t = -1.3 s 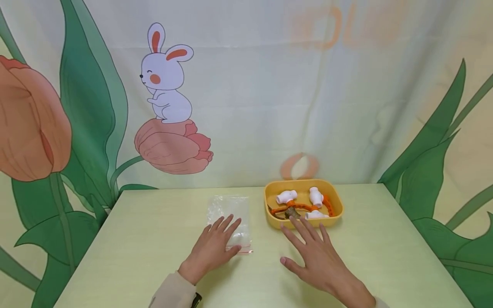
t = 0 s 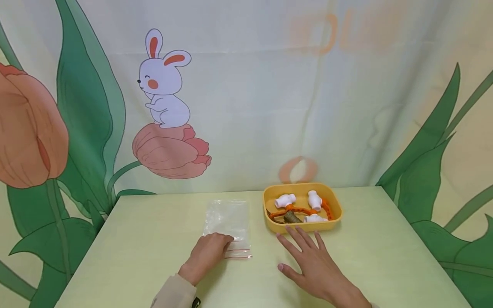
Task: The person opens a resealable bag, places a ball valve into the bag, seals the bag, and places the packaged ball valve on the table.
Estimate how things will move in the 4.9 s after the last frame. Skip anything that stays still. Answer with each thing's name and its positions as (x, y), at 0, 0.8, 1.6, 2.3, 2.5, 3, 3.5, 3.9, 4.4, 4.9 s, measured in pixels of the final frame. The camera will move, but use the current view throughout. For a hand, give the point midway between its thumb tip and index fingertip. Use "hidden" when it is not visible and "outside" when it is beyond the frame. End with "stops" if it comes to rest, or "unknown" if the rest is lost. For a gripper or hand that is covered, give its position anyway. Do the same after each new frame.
clear resealable bag with red strip: (228, 226) (223, 225) (224, 217) (243, 212) (247, 213) (251, 215) (253, 217) (258, 226) stops
left hand: (224, 236) (223, 227) (228, 210) (236, 202) (239, 203) (248, 206) (253, 208) (254, 210) (245, 209) (235, 209)
right hand: (269, 239) (268, 232) (264, 215) (254, 211) (252, 212) (250, 211) (255, 211) (258, 211) (262, 211) (268, 209)

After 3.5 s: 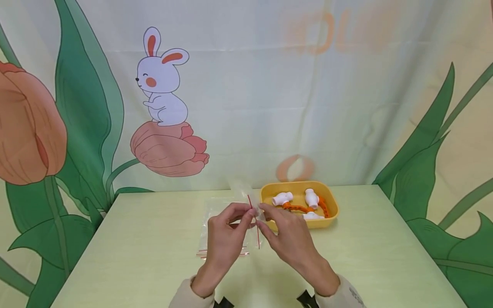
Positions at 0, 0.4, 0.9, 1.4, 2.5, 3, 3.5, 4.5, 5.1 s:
clear resealable bag with red strip: (250, 214) (254, 223) (254, 223) (253, 220) (250, 224) (245, 227) (241, 229) stops
left hand: (250, 205) (250, 208) (242, 207) (232, 207) (232, 209) (230, 209) stops
right hand: (252, 208) (255, 208) (259, 208) (265, 206) (262, 211) (266, 204) (277, 193) (263, 198) (262, 206)

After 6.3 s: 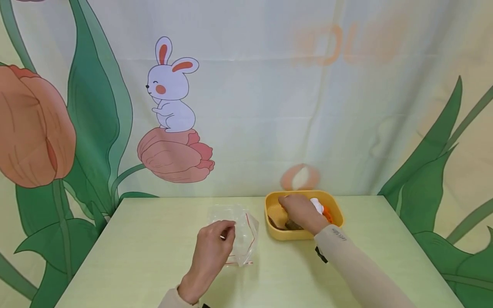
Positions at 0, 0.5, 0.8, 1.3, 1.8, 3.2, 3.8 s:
white ball valve with orange handle: hidden (288, 204) (288, 196) (283, 189) (278, 190) (254, 214) (257, 216)
left hand: (230, 218) (231, 218) (232, 217) (231, 216) (233, 211) (239, 209) (239, 208)
right hand: (276, 203) (283, 196) (280, 190) (279, 187) (280, 194) (261, 219) (263, 220)

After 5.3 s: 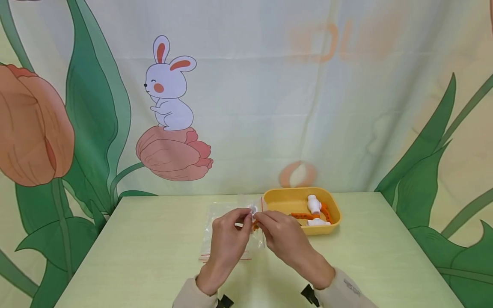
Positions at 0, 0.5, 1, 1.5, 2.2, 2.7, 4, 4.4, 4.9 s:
clear resealable bag with red strip: (251, 226) (252, 228) (252, 229) (251, 233) (249, 235) (247, 234) (250, 236) (255, 238) (259, 234)
white ball valve with orange handle: (253, 217) (254, 225) (252, 237) (252, 242) (249, 243) (247, 240) (250, 245) (258, 249) (262, 246)
left hand: (247, 206) (246, 206) (246, 206) (243, 203) (239, 201) stops
right hand: (249, 214) (248, 214) (249, 217) (246, 215) (257, 213) (257, 229) (256, 218) (260, 212) (263, 207)

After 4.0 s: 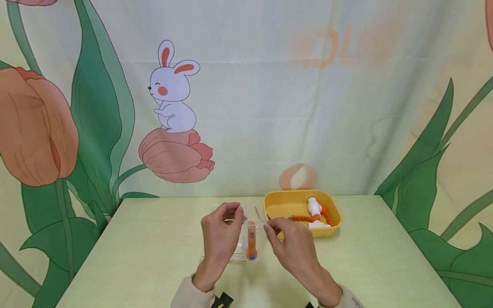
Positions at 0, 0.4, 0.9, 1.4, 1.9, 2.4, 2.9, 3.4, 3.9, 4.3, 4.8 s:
clear resealable bag with red strip: (252, 237) (256, 239) (261, 235) (265, 235) (264, 234) (265, 237) (265, 237) (267, 237) (262, 238) (265, 238) (267, 237)
white ball valve with orange handle: (252, 246) (260, 250) (264, 247) (269, 250) (268, 248) (269, 252) (268, 253) (270, 252) (262, 254) (267, 254) (268, 252)
left hand: (237, 201) (236, 203) (239, 203) (249, 201) (258, 205) (260, 209) (261, 209) (260, 209) (259, 210) stops
right hand: (258, 219) (261, 213) (265, 208) stops

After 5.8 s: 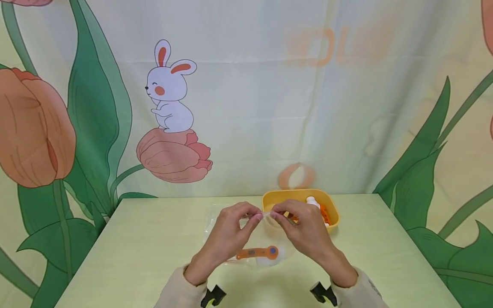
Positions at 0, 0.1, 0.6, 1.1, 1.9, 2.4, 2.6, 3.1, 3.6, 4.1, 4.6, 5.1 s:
white ball valve with orange handle: (266, 255) (264, 255) (266, 253) (265, 255) (266, 255) (267, 255) (268, 255) (267, 254) (271, 251) stops
left hand: (256, 210) (256, 210) (256, 210) (256, 211) (253, 212) (250, 212) (249, 213) (247, 212) (247, 213) (244, 214) stops
right hand: (263, 208) (263, 208) (263, 209) (262, 209) (264, 209) (265, 209) (266, 209) (266, 209) (270, 208) (272, 208) stops

